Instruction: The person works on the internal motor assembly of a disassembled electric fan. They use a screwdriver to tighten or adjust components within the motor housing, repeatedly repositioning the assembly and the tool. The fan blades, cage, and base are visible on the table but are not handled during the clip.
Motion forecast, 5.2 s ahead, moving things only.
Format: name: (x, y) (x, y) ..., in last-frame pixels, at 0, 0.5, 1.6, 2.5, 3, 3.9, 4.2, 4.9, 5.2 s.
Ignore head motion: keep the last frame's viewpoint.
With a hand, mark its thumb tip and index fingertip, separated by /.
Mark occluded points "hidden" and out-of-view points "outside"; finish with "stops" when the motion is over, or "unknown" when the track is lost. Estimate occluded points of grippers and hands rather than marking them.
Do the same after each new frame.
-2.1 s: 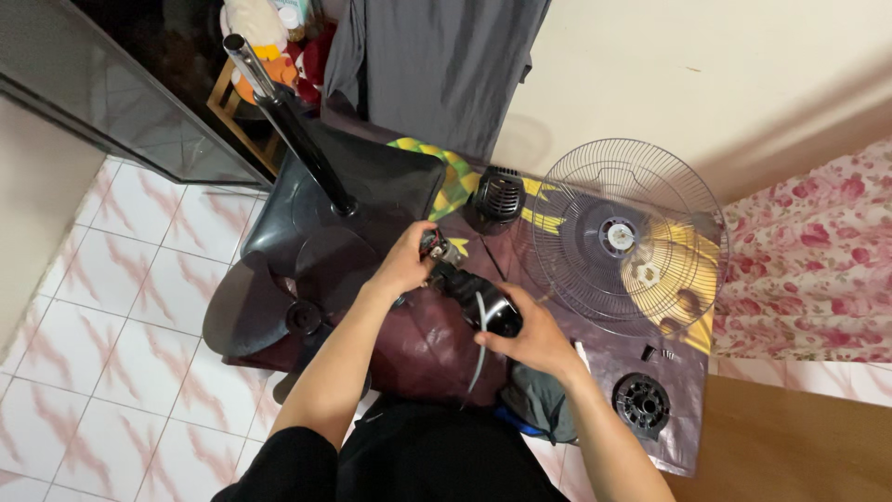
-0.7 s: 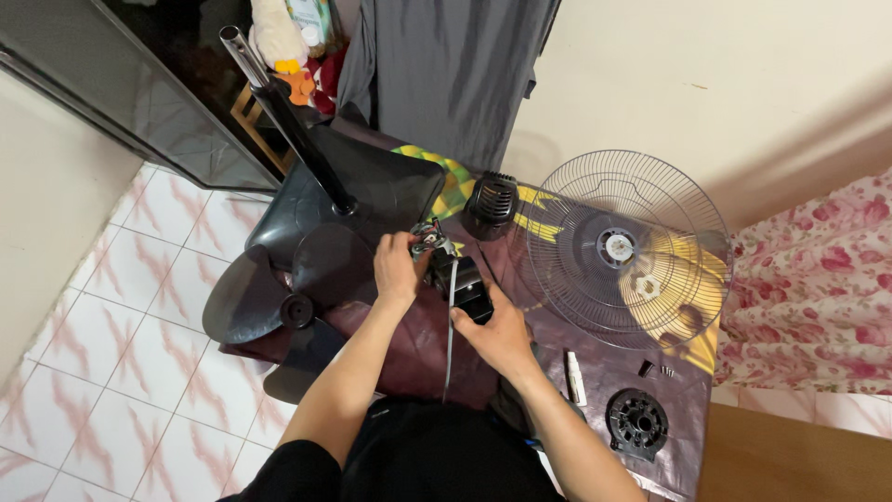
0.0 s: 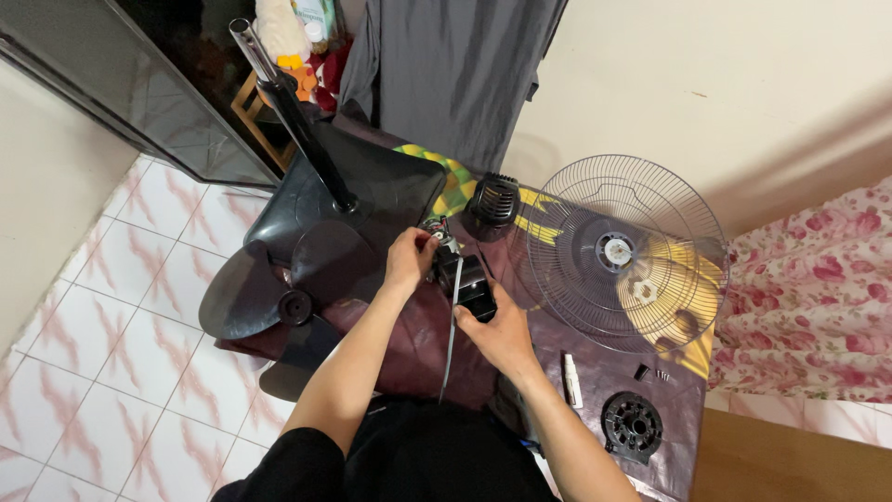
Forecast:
fan motor assembly with black neck: (456, 269) (457, 269) (430, 351) (443, 301) (428, 297) (442, 291) (433, 300) (435, 295) (434, 289)
left hand: (435, 240)/(427, 237) (438, 240)/(419, 229) (404, 328)/(390, 300) (421, 341)/(433, 327) (420, 334)/(431, 318) (415, 345)/(434, 316) (415, 339)/(435, 314) (422, 329)/(437, 307) (421, 325)/(437, 300)
right hand: (459, 310)/(477, 281) (462, 311)/(478, 286) (461, 444)/(478, 384) (434, 357)/(442, 340) (456, 351)/(457, 342) (450, 342)/(445, 333) (464, 344)/(457, 342) (474, 351)/(476, 344) (452, 353)/(462, 323)

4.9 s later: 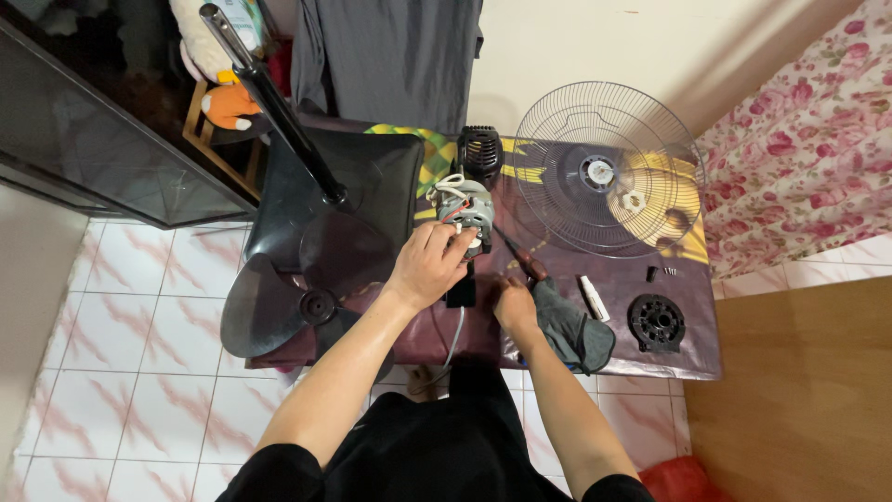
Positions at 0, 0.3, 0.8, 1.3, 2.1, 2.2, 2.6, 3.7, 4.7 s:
fan motor assembly with black neck: (467, 223) (464, 219) (456, 223) (457, 283) (465, 283) (466, 282) (475, 279) (443, 276) (442, 278)
left hand: (462, 260)/(473, 232) (460, 257)/(471, 225) (458, 244)/(463, 207) (451, 250)/(442, 217) (442, 237)/(446, 222) (440, 238)/(445, 223) (450, 257)/(431, 230) (434, 253)/(428, 246) (430, 252)/(422, 249)
right hand: (498, 290)/(496, 284) (481, 293)/(482, 264) (443, 296)/(469, 257) (474, 307)/(468, 285) (494, 281)/(473, 278) (496, 284)/(474, 277) (501, 285)/(477, 277) (458, 279)/(448, 274) (462, 284)/(450, 278)

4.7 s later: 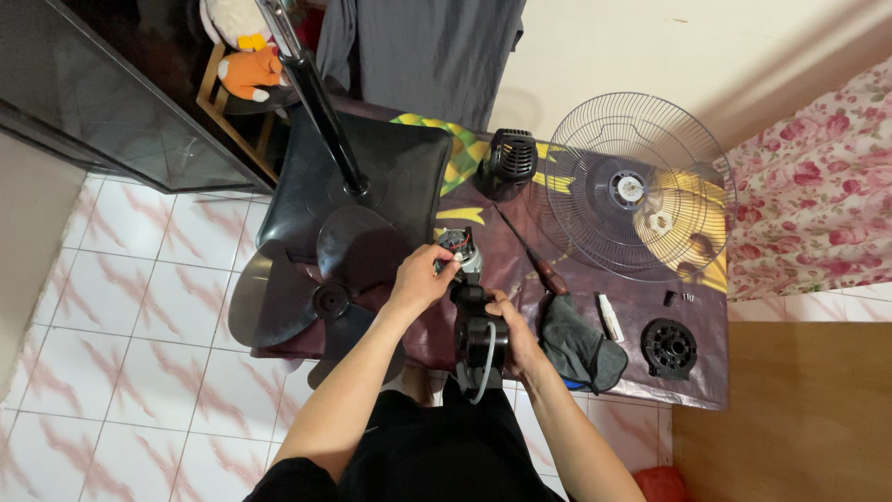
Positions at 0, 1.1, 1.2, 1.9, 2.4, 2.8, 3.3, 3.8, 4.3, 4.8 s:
fan motor assembly with black neck: (468, 293) (483, 307) (485, 307) (483, 318) (503, 321) (514, 324) (510, 324) (521, 324) (526, 311) (540, 252)
left hand: (457, 264)/(449, 259) (477, 281)/(471, 243) (478, 281)/(469, 241) (484, 292)/(476, 254) (509, 290)/(499, 258) (510, 292)/(500, 255) (509, 292)/(497, 255) (514, 297)/(500, 255) (527, 304)/(523, 260) (546, 298)/(559, 290)
right hand: (491, 304)/(476, 293) (506, 328)/(490, 308) (514, 328)/(494, 310) (492, 337)/(487, 321) (516, 352)/(507, 330) (533, 342)/(515, 344) (519, 348)/(513, 347) (542, 339)/(521, 333) (525, 351)/(520, 319) (504, 285)/(511, 261)

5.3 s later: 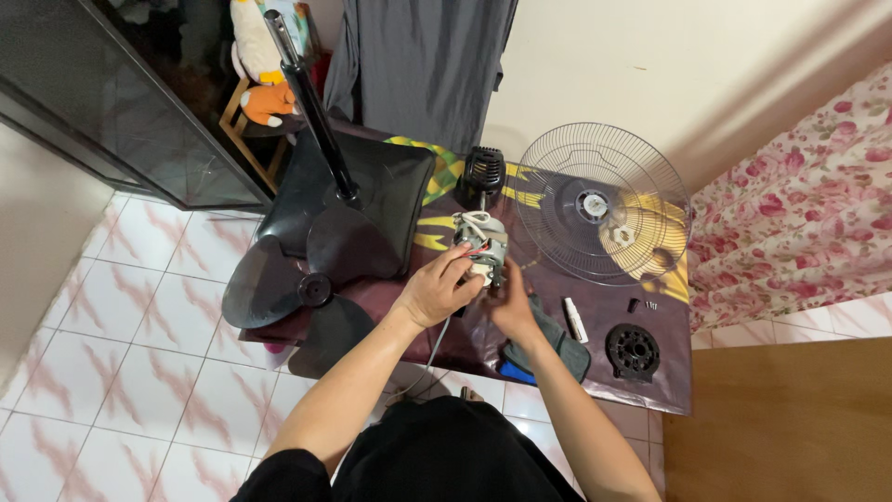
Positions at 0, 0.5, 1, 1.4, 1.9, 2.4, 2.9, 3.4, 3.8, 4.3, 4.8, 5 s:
screwdriver with dark red handle: (505, 265) (505, 265) (505, 265) (505, 265) (505, 265) (505, 265) (513, 277) (522, 274) (596, 236) (588, 229) (572, 223) (553, 219)
left hand: (470, 279)/(478, 278) (467, 281)/(476, 275) (463, 294)/(438, 260) (468, 298)/(458, 268) (462, 271)/(468, 277) (460, 272)/(470, 280) (456, 273)/(467, 281) (459, 272)/(465, 281) (460, 267)/(467, 275) stops
right hand: (483, 295)/(497, 256) (493, 275)/(502, 264) (492, 281)/(505, 268) (495, 283)/(508, 271) (497, 284)/(509, 271) (525, 280)/(524, 277) (518, 289)/(522, 284) (520, 281)/(533, 267) (647, 222)/(654, 208) (635, 207)/(645, 186) (592, 208)/(618, 180) (561, 209)/(585, 176)

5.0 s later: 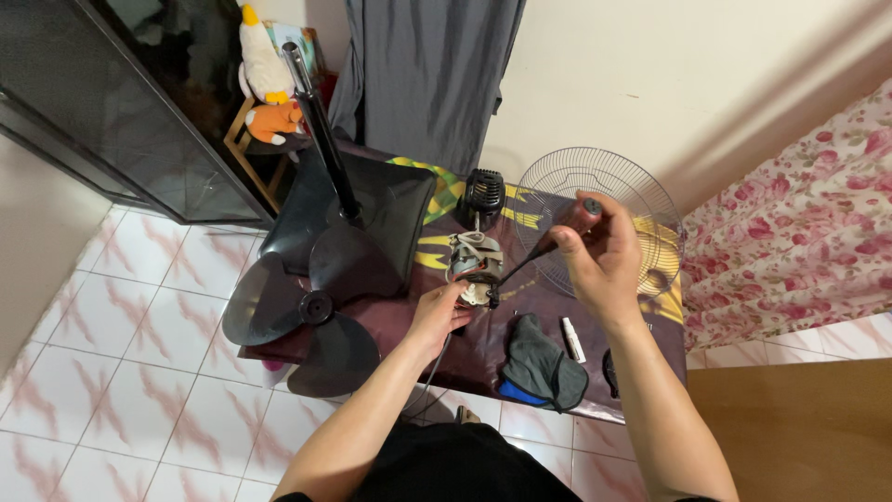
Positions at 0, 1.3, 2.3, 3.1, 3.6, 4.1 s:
screwdriver with dark red handle: (552, 240) (548, 232) (535, 226) (555, 226) (512, 261) (490, 262)
right hand: (559, 230)/(581, 199) (546, 235)/(590, 196) (513, 253)/(530, 235) (519, 260)/(528, 241) (498, 298)/(503, 293) (492, 293)/(494, 291)

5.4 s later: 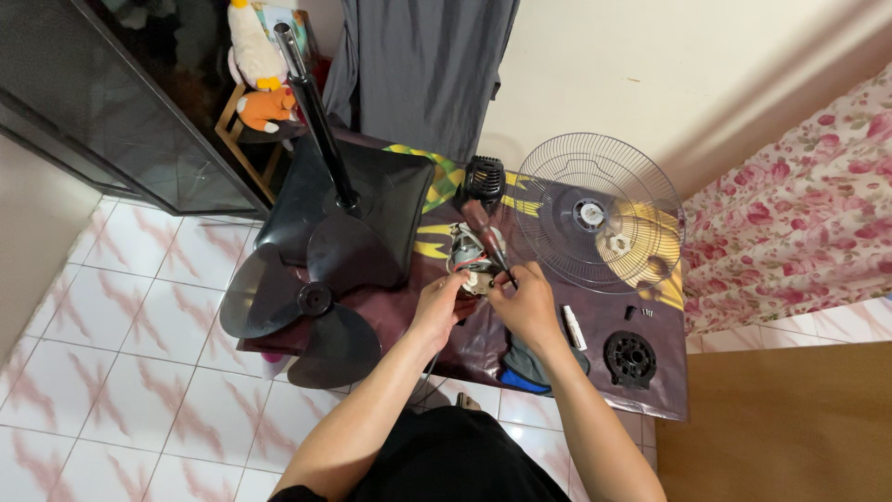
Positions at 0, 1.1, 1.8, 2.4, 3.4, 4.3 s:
screwdriver with dark red handle: (491, 244) (490, 237) (515, 239) (586, 222) (543, 223) (526, 292)
right hand: (494, 288)/(503, 283) (488, 281)/(503, 286) (499, 282)/(510, 281) (544, 246)/(545, 242) (511, 258)/(508, 250) (533, 308)/(536, 305)

